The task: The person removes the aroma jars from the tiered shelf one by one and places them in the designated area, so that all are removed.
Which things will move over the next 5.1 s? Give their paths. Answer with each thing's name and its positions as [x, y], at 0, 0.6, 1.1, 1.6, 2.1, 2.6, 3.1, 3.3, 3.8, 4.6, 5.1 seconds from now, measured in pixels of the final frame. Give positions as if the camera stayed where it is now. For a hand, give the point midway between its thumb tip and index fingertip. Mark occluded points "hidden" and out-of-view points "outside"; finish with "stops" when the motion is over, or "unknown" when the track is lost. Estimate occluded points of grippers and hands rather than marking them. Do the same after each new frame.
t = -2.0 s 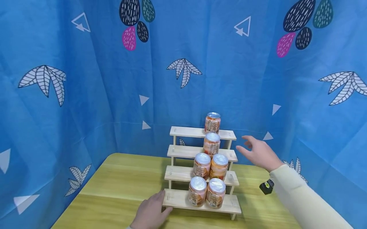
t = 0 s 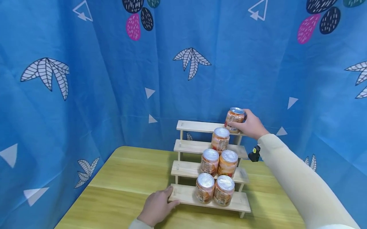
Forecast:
orange-labeled aroma jar with foil lid: [235, 119] [265, 132] [265, 162] [261, 176] [258, 177] stops
pink aroma jar with foil lid: [220, 139] [220, 139] [220, 139] [220, 139] [220, 139] [220, 139] [220, 139] [220, 139] [220, 139] [224, 139] [242, 138]
right hand: [236, 116] [264, 128] [264, 158] [259, 173] [257, 175] [260, 161] [248, 136] [238, 134] [222, 137] [223, 136] [241, 134]

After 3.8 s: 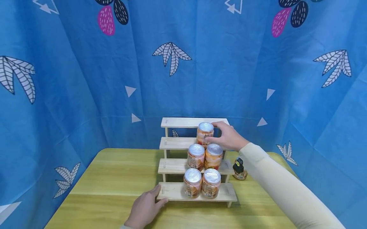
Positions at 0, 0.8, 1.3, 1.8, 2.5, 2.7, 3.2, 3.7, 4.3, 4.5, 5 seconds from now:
pink aroma jar with foil lid: [205, 134] [208, 133] [226, 131] [247, 138] [265, 155] [263, 159] [260, 164] [259, 167] stops
right hand: [207, 132] [207, 130] [224, 127] [246, 132] [263, 149] [261, 153] [257, 159] [255, 163] [252, 151] [233, 149] [215, 152]

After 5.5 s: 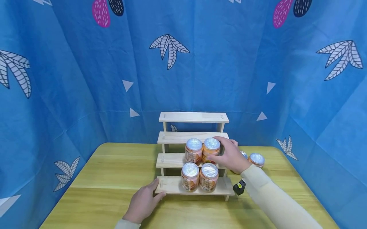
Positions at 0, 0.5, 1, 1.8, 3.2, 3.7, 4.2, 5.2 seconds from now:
yellow-orange aroma jar with foil lid: [212, 150] [213, 150] [216, 150] [233, 150] [269, 150] [282, 154] [277, 164] [274, 169]
right hand: [210, 147] [211, 147] [214, 145] [232, 144] [268, 144] [281, 148] [277, 158] [274, 164]

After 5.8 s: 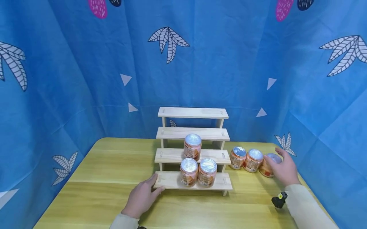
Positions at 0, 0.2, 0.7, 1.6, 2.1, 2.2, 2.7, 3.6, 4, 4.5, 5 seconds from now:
pink aroma jar with foil lid: [193, 146] [193, 146] [193, 146] [193, 146] [192, 146] [193, 146] [192, 147] [222, 146] [236, 149] [243, 156] [241, 162]
right hand: [270, 150] [263, 145] [239, 140] [203, 143] [196, 142] [195, 142] [193, 142] [223, 139] [237, 142] [243, 148] [241, 155]

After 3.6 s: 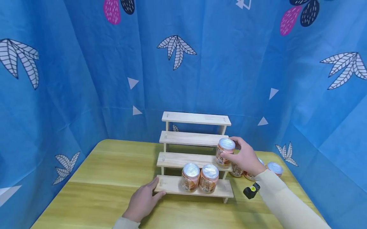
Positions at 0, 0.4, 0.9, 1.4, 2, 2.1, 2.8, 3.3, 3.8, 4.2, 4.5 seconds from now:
pink aroma jar with foil lid: [225, 152] [239, 156] [245, 163] [243, 169] [240, 175] stops
right hand: [225, 145] [240, 148] [245, 155] [243, 163] [241, 170] [239, 170] [242, 163] [224, 162] [210, 171] stops

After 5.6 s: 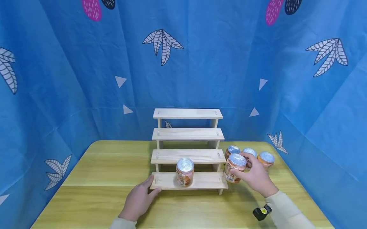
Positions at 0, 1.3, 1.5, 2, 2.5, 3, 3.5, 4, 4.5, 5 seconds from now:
pink aroma jar with foil lid: [235, 168] [252, 166] [251, 168] [249, 170] stops
pink aroma jar with foil lid: [185, 172] [185, 172] [185, 172] [185, 172] [185, 172] [185, 172] [185, 172] [185, 172] [186, 171] [199, 168]
right hand: [235, 160] [250, 160] [250, 161] [247, 164] [247, 156] [224, 151] [196, 157] [185, 166] [185, 165] [199, 161]

